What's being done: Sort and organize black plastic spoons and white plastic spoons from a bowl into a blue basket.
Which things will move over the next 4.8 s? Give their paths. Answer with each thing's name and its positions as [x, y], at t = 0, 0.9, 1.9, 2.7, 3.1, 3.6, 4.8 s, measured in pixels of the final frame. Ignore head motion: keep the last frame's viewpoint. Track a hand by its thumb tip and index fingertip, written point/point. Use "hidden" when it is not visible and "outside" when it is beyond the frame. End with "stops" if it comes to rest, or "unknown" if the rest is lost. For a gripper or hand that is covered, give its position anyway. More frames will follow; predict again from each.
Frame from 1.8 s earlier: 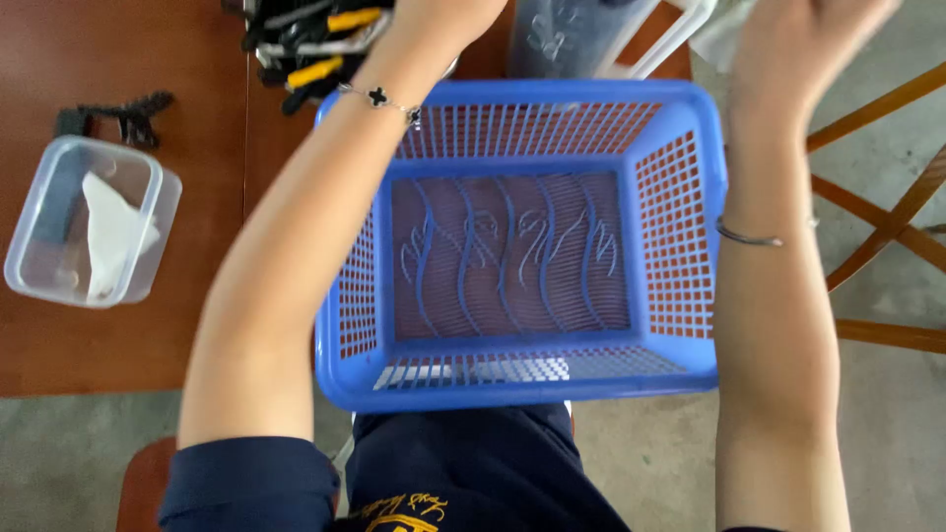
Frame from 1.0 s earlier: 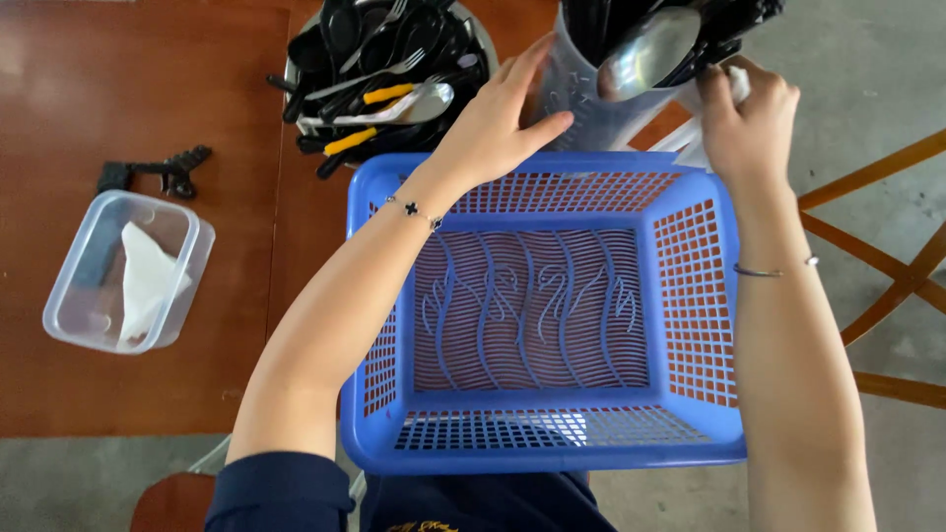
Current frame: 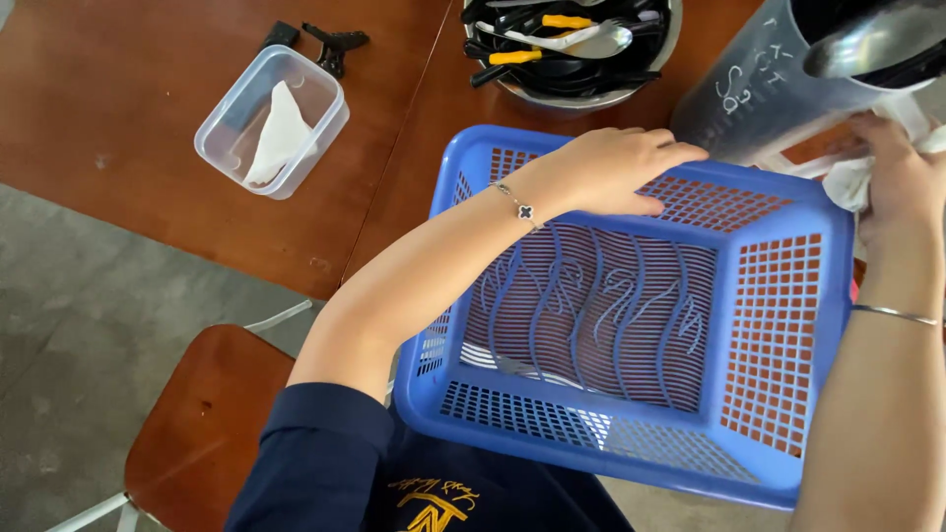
blue plastic basket: [609, 315] [609, 315] [609, 315] [609, 315] [543, 318] [657, 356] hidden
metal bowl of utensils: [573, 33] [573, 33] [591, 44] [591, 48] [530, 41] [399, 85] [335, 137]
clear plastic pitcher with utensils: [798, 74] [785, 89] stops
crumpled white tissue: [860, 177] [883, 233] hidden hidden [766, 243] stops
clear plastic container with napkin: [272, 123] [272, 123] [272, 123] [272, 123] [272, 123] [272, 123] [165, 176]
left hand: [654, 213]/[701, 156] outside outside/[493, 16] outside/[516, 35] [429, 28]/[440, 38] [301, 81]/[316, 93] [211, 102]/[237, 102]
right hand: [859, 124]/[871, 99] [848, 152]/[830, 163] [673, 23]/outside [660, 7]/outside [737, 255]/[775, 192] [874, 405]/[865, 391] unknown

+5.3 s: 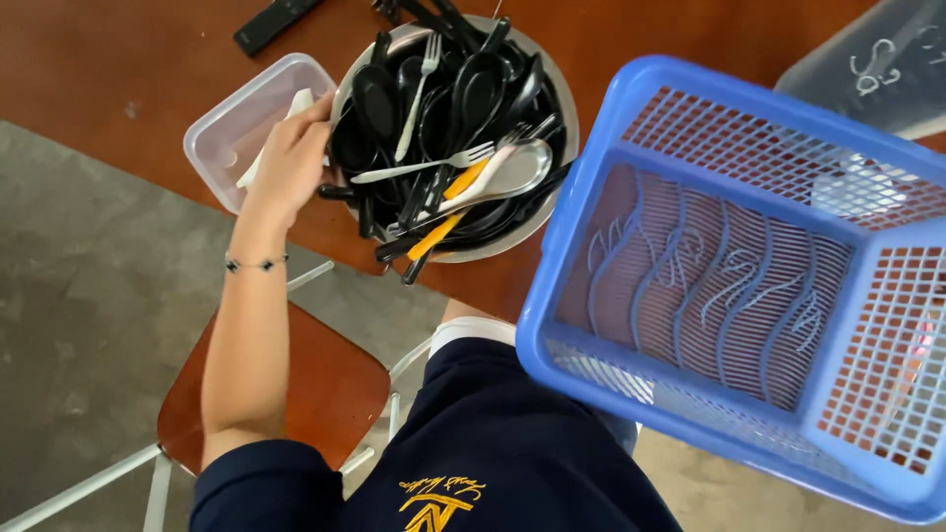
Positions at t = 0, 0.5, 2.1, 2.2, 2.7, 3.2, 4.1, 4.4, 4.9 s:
metal bowl of utensils: [451, 140] [408, 174] stops
clear plastic container with napkin: [259, 130] [215, 172] stops
stack of black plastic spoons: hidden hidden [207, 294] [239, 316] [339, 320] [340, 328] [363, 326] [255, 315] [169, 325]
left hand: [324, 127]/[345, 97] [464, 73]/[438, 57] [156, 298]/[170, 245] [191, 302]/[186, 260] [323, 294]/[301, 283] [296, 291]/[319, 276] [352, 310]/[336, 268] [326, 301]/[224, 285] [82, 339]/[47, 304]

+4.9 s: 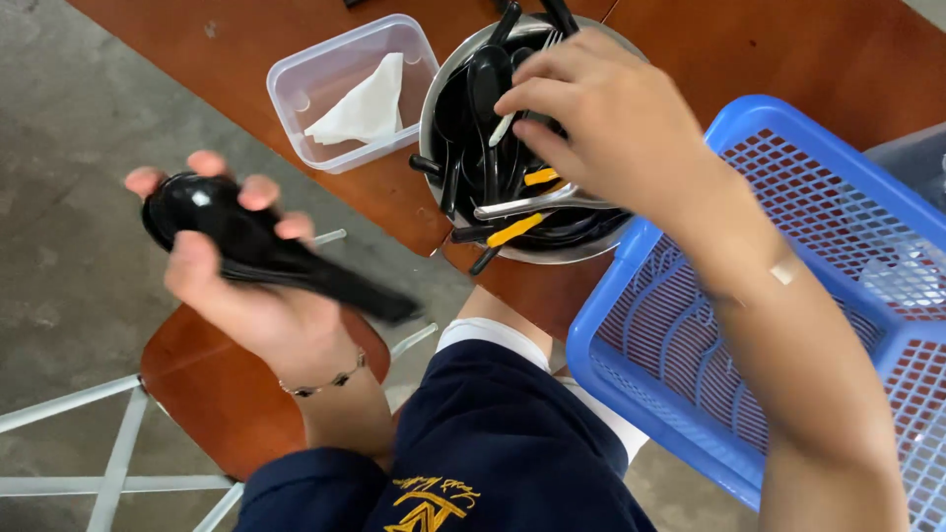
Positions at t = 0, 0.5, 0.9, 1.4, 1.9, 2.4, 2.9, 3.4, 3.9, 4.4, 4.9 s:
stack of black plastic spoons: [259, 244] [382, 227] [533, 167] [389, 104] hidden [403, 169] [434, 179] [441, 176] [434, 212] [703, 237] [792, 237]
left hand: [188, 236]/[154, 195] [340, 203]/[327, 154] [442, 203]/[441, 128] [369, 180]/[342, 134] [609, 177]/[592, 106] [369, 137]/[336, 83] [432, 147]/[395, 97] [455, 147]/[405, 79] [448, 181]/[403, 108] [649, 229]/[608, 146] [699, 179]/[698, 153]
right hand: [518, 124]/[521, 113] outside/[526, 5] [506, 149]/[513, 85] [596, 117]/[611, 103] [618, 108]/[605, 127] [535, 135]/[553, 103] [586, 75]/[597, 52] [514, 190]/[499, 151] [591, 126]/[577, 101] [689, 261]/[668, 219] [715, 240]/[730, 197]

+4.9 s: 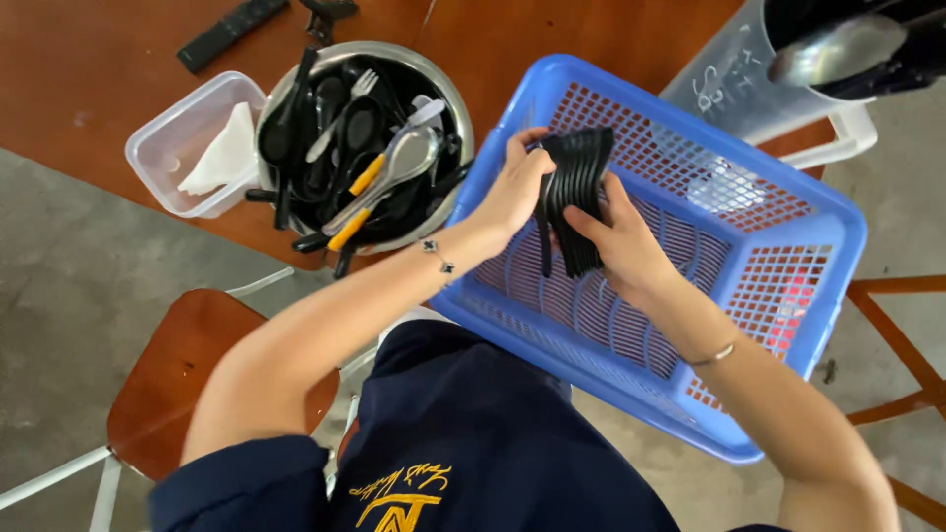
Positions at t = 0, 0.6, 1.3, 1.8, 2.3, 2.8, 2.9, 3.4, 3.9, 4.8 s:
stack of black plastic spoons: [573, 195] [558, 181] [553, 178] [545, 175] [508, 201] stops
stack of black plastic spoons: hidden hidden hidden hidden hidden hidden [307, 186] [291, 156] [269, 205] [254, 252]
left hand: [545, 157]/[546, 134] [525, 156]/[522, 157] [516, 185]/[514, 139] [521, 184]/[541, 150] [158, 294]/[147, 275] [304, 174]/[273, 159] [289, 166]/[276, 154] [256, 83]/[272, 58] [258, 170]/[223, 130] [199, 223]/[174, 196]
right hand: [569, 208]/[574, 167] [540, 195]/[558, 165] [560, 188]/[559, 192] [547, 196]/[544, 180] [574, 195]/[581, 175] [396, 144]/[402, 125] [394, 110]/[394, 100] [268, 97]/[247, 81] [409, 165]/[414, 136] [327, 170]/[330, 143]

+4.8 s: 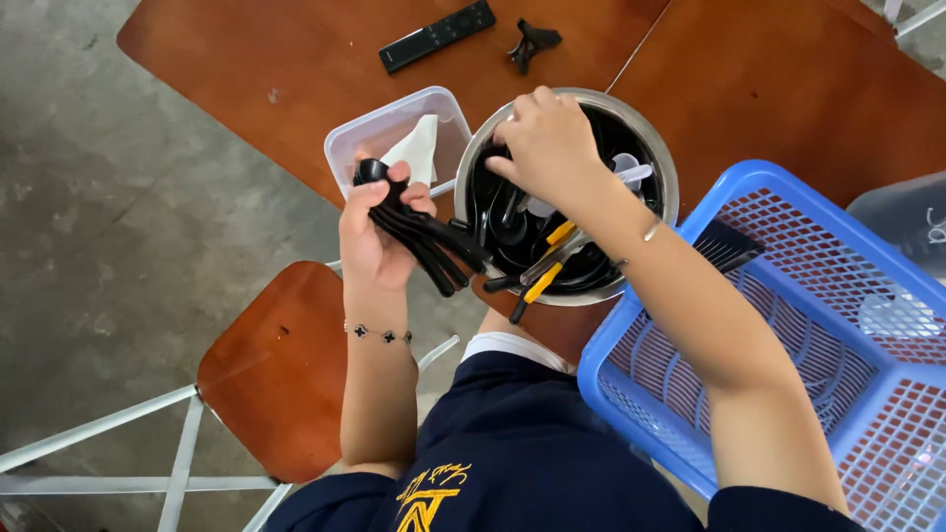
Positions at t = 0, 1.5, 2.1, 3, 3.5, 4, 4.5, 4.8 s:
stack of black plastic spoons: [414, 225] [428, 219] [414, 234] [414, 220] [436, 223] [438, 220] [425, 222] [430, 224]
left hand: [382, 185]/[364, 154] [490, 242]/[428, 182] [404, 206]/[389, 170] [378, 192]/[421, 166] [418, 193]/[408, 153] [408, 202]/[432, 168] [390, 199]/[423, 177] [398, 196]/[415, 178]
right hand: [491, 166]/[503, 142] [487, 177]/[461, 190] [470, 190]/[474, 168] [503, 231]/[494, 213] [509, 127]/[506, 109] [447, 164]/[464, 125] [512, 184]/[542, 115] [499, 175]/[560, 123]

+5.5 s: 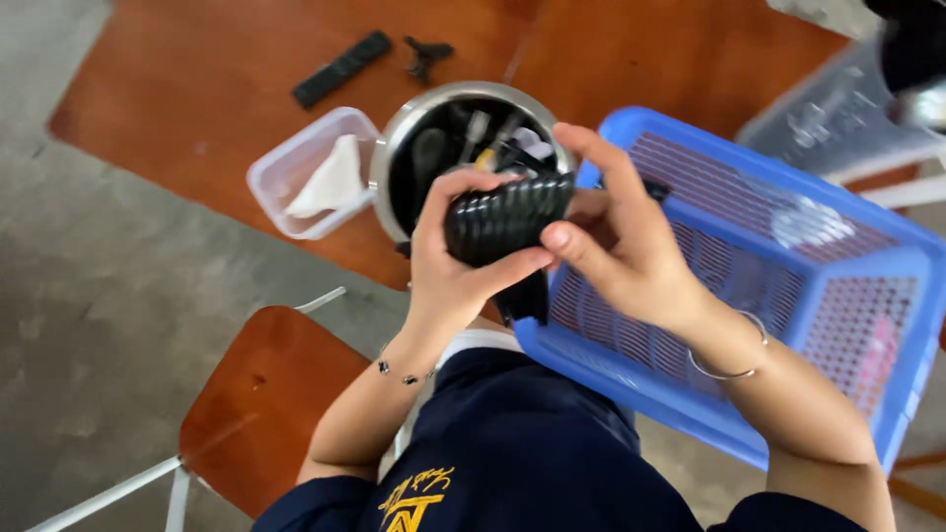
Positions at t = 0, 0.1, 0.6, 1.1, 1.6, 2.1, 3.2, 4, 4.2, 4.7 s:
stack of black plastic spoons: [650, 195] [650, 195] [650, 195] [650, 195] [628, 229] [632, 240] [636, 176] stops
stack of black plastic spoons: [510, 229] [613, 222] [727, 239] [671, 238] [682, 214] [678, 219] [680, 208] stops
black plastic soup spoon: hidden hidden [452, 135] [452, 135] [452, 135] [452, 135] [450, 157] [433, 132] [407, 121] [390, 164]
black plastic soup spoon: hidden hidden hidden hidden hidden hidden hidden [503, 216] [510, 160] [523, 146]
left hand: [545, 253]/[496, 186] [625, 251]/[582, 177] [720, 205]/[728, 180] [655, 209]/[670, 198] [639, 191]/[668, 173] [646, 196]/[672, 167] [442, 183]/[434, 135] [433, 152]/[425, 122] [416, 130]/[403, 100] [400, 166]/[378, 152]
right hand: [549, 235]/[559, 146] [632, 224]/[649, 170] [752, 216]/[740, 211] [684, 221]/[679, 221] [692, 227]/[716, 204] [695, 226]/[708, 201] [520, 235]/[503, 214] [500, 235]/[499, 210] [514, 188]/[528, 170] [521, 162]/[534, 154]

